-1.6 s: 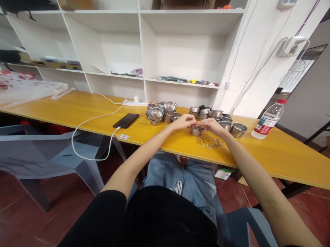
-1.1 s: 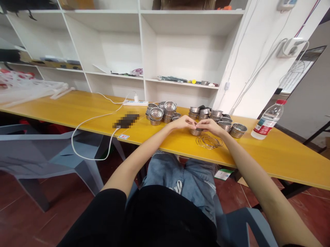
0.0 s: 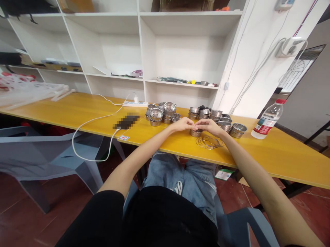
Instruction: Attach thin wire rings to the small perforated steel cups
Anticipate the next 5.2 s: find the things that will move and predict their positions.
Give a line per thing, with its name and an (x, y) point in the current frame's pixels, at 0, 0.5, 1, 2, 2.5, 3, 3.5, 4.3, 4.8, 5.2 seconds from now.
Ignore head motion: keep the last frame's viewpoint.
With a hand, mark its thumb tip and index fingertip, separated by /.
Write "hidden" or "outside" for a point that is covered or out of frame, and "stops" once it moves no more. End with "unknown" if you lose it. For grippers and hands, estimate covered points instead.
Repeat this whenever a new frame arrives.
small perforated steel cup: (196, 132) (196, 132) (196, 132) (196, 132) (196, 132) (196, 129) (200, 124) (197, 124) (195, 124) (194, 125)
left hand: (199, 130)/(195, 131) (201, 129)/(194, 130) (202, 128)/(194, 129) (201, 129)/(193, 130) (198, 125)/(195, 128) (194, 123)/(195, 124) (198, 126)/(196, 129) (193, 126)/(197, 120) (195, 127)/(197, 122) (194, 129)/(198, 123)
right hand: (195, 127)/(194, 126) (196, 126)/(195, 126) (195, 126)/(196, 126) (195, 127)/(195, 127) (197, 126)/(197, 125) (193, 133)/(194, 120) (195, 130)/(196, 115) (193, 132)/(192, 112) stops

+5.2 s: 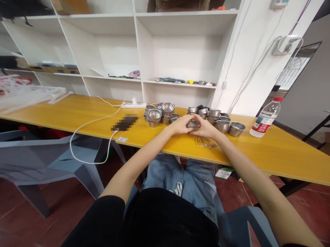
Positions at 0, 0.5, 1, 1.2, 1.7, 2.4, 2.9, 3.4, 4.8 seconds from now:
left hand: (193, 129)/(197, 122) (192, 129)/(195, 123) (192, 128)/(194, 122) (192, 127)/(194, 122) (195, 125)/(196, 122) (197, 128)/(191, 128) (192, 118)/(192, 119) (195, 118)/(195, 120) (197, 126)/(195, 121)

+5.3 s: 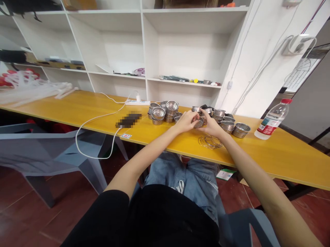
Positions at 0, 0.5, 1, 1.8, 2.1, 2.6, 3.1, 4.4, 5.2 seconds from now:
left hand: (197, 122)/(198, 121) (195, 120)/(195, 123) (198, 124)/(198, 127) (203, 127)/(200, 123) (203, 127)/(200, 123) (203, 127)/(200, 126) (195, 119)/(198, 120) (203, 123)/(199, 122) (196, 118)/(197, 120)

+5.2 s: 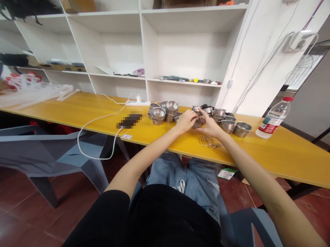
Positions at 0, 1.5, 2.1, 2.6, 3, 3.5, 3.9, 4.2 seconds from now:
left hand: (197, 118)/(198, 120) (204, 125)/(200, 123) (198, 119)/(199, 119) (197, 119)/(198, 120) (200, 120)/(198, 122) (201, 120)/(200, 121) (205, 124)/(201, 123) (201, 121)/(201, 118)

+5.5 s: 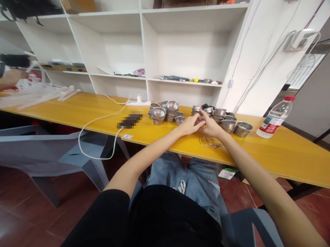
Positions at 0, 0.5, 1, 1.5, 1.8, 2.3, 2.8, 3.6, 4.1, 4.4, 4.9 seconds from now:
small perforated steel cup: (201, 121) (200, 120) (198, 121) (199, 121) (199, 120) (200, 118) (188, 112) (183, 115) (181, 117) stops
thin wire ring: hidden hidden (199, 117) (199, 116) (200, 116) (200, 115) (188, 109) hidden hidden hidden hidden
left hand: (205, 122)/(201, 122) (201, 119)/(199, 117) (196, 116)/(197, 117) (203, 118)/(201, 119) (203, 118)/(200, 118) (198, 117)/(198, 119) (186, 108)/(186, 110) (187, 112)/(188, 112) (197, 122)/(198, 122) stops
right hand: (197, 129)/(198, 108) (195, 128)/(198, 107) (194, 128)/(198, 106) (195, 129)/(198, 108) (195, 129)/(198, 107) (196, 124)/(204, 103) (198, 124)/(200, 106) (215, 115)/(213, 114) (220, 117)/(218, 110) (219, 116)/(219, 114) (220, 116)/(219, 116)

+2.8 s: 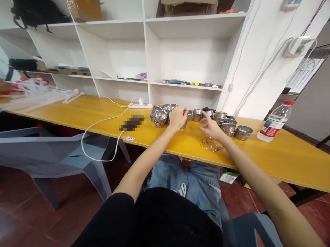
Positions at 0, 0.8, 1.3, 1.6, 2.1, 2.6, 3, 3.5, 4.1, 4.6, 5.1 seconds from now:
small perforated steel cup: (188, 115) (184, 118) (181, 120) stops
stack of perforated steel cups: (220, 118) (217, 118) (217, 119) (217, 120) (218, 119) (218, 120) (214, 120) (206, 120) (201, 121) (203, 121) (204, 119)
left hand: (187, 111)/(186, 113) (187, 115)/(188, 115) (198, 125)/(198, 125) (197, 124)/(197, 124) (197, 124)/(197, 124) (196, 124)/(197, 124) (196, 125)/(197, 125) (204, 127)/(202, 119) (202, 132)/(198, 111) (201, 131)/(198, 111) (203, 127)/(198, 117)
right hand: (198, 127)/(201, 109) (215, 119)/(213, 117) (219, 120)/(218, 113) (219, 119)/(219, 117) (220, 119)/(218, 119) (221, 119)/(219, 118) (216, 119)/(215, 119) (208, 121)/(206, 121) (203, 123)/(202, 124) (206, 120)/(204, 121) (207, 117)/(203, 117)

